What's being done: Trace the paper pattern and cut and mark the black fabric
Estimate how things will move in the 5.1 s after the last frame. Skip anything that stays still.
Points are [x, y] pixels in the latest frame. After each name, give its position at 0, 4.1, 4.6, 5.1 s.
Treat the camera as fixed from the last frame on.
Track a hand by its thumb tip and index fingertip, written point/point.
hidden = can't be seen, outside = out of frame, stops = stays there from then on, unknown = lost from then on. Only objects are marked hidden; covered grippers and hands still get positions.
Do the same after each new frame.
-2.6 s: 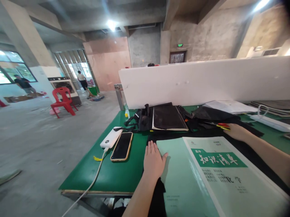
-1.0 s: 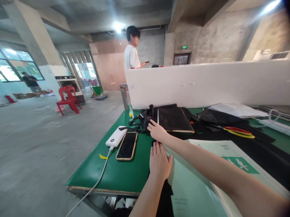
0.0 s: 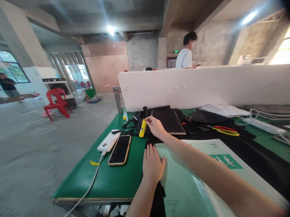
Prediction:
yellow glue stick: [143, 128] [140, 134] stops

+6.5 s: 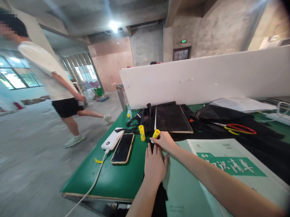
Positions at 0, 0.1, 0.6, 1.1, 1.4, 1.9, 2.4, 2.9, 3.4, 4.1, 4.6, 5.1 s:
yellow glue stick with white tip: [155, 135] [154, 134] [162, 127] [155, 134] [160, 131] [163, 128] [158, 133] [158, 134] [165, 127] [158, 131] [160, 129] [163, 126]
right hand: [151, 137]/[156, 139] [150, 139]/[154, 139] [156, 128]/[156, 130] [152, 135]/[153, 135] [156, 132]/[159, 136] [158, 129]/[160, 135] [156, 136]/[159, 136] [154, 136]/[158, 139] [160, 130]/[163, 134] [153, 135]/[154, 135] [154, 132]/[156, 134] [158, 128]/[157, 129]

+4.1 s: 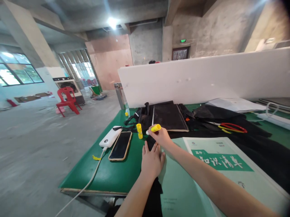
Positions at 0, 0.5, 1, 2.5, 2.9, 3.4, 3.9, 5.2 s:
yellow glue stick with white tip: [155, 129] [157, 127] [160, 124] [156, 130] [153, 131] [155, 132] [158, 129] [153, 133]
right hand: [150, 133]/[151, 133] [151, 130]/[152, 133] [154, 127]/[154, 128] [153, 133]/[156, 132] [151, 136]/[154, 134] [152, 134]/[155, 134] [154, 132]/[157, 133] [151, 135]/[152, 133]

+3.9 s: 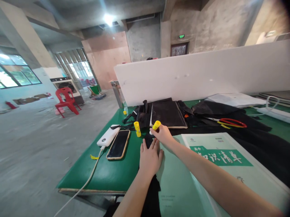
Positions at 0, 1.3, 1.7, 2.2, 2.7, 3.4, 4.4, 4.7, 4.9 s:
black fabric sheet: [154, 190] [154, 190] [151, 185] [150, 184] [151, 185] [151, 184] [153, 188] stops
yellow glue stick with white tip: [155, 127] [151, 130] [160, 123] [156, 127] [158, 124] [150, 129] [155, 126] [156, 126] [154, 128]
left hand: [162, 150]/[158, 140] [159, 150]/[158, 141] [144, 147]/[148, 135] [143, 146]/[150, 141] [145, 146]/[148, 136] [147, 144]/[146, 137] [151, 150]/[151, 145] [151, 149]/[150, 145] [151, 149]/[150, 143]
right hand: [151, 129]/[155, 131] [148, 132]/[150, 131] [155, 126]/[158, 128] [153, 130]/[156, 130] [154, 127]/[157, 130] [146, 131]/[147, 135] [152, 125]/[151, 130] stops

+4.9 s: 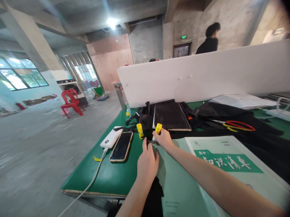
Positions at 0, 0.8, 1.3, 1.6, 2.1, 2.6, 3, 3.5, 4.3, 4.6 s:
yellow glue stick with white tip: [157, 130] [150, 136] [159, 127] [156, 129] [151, 133] [160, 126] [154, 131] [150, 133] [154, 130] [155, 128]
right hand: [154, 132]/[155, 134] [148, 138]/[147, 135] [155, 127]/[157, 132] [151, 129]/[154, 134] [146, 137]/[150, 137] [156, 126]/[156, 130] [150, 132]/[153, 135] [146, 135]/[149, 137] [150, 132]/[151, 132] [151, 130]/[153, 133]

